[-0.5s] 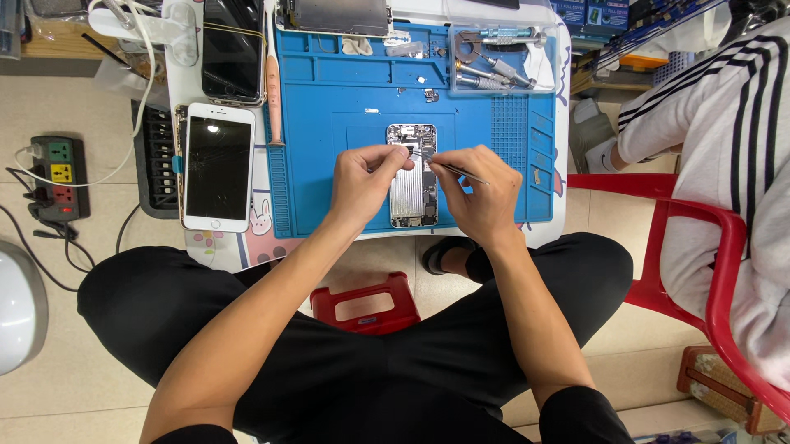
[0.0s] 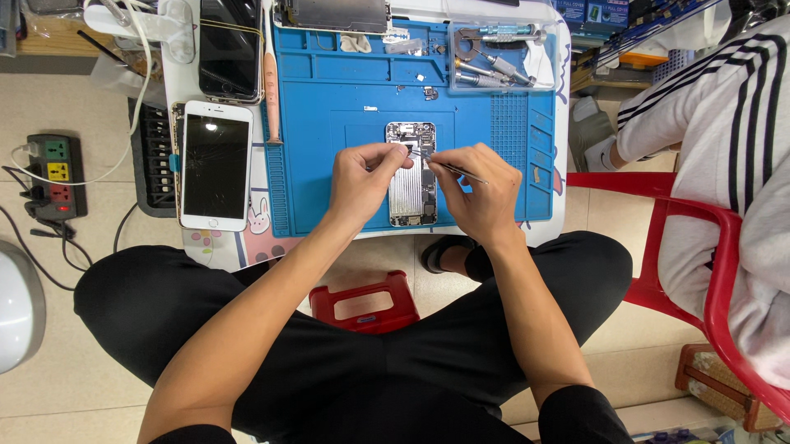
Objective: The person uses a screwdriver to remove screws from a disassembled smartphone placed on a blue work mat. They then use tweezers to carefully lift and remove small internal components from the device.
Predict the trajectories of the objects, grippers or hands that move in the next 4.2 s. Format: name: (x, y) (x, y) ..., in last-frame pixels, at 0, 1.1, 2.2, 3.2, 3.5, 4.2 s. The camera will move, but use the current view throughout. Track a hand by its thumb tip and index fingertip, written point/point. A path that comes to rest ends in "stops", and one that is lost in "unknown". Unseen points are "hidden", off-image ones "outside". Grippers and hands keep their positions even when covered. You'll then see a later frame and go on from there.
metal tweezers: (454, 169) (448, 155) (438, 137) (453, 126) (431, 125) (410, 93)
small black phone component: (409, 148) hidden (361, 111) (347, 112) stops
left hand: (403, 148)/(413, 157) (388, 138)/(395, 141) (361, 112)/(367, 113) (384, 126)/(385, 117) (359, 137)/(331, 93) (352, 161)/(332, 110)
right hand: (434, 158)/(428, 159) (434, 147)/(432, 148) (419, 132)/(410, 133) (442, 120)/(435, 125) (419, 118)/(411, 122) (399, 86)/(392, 93)

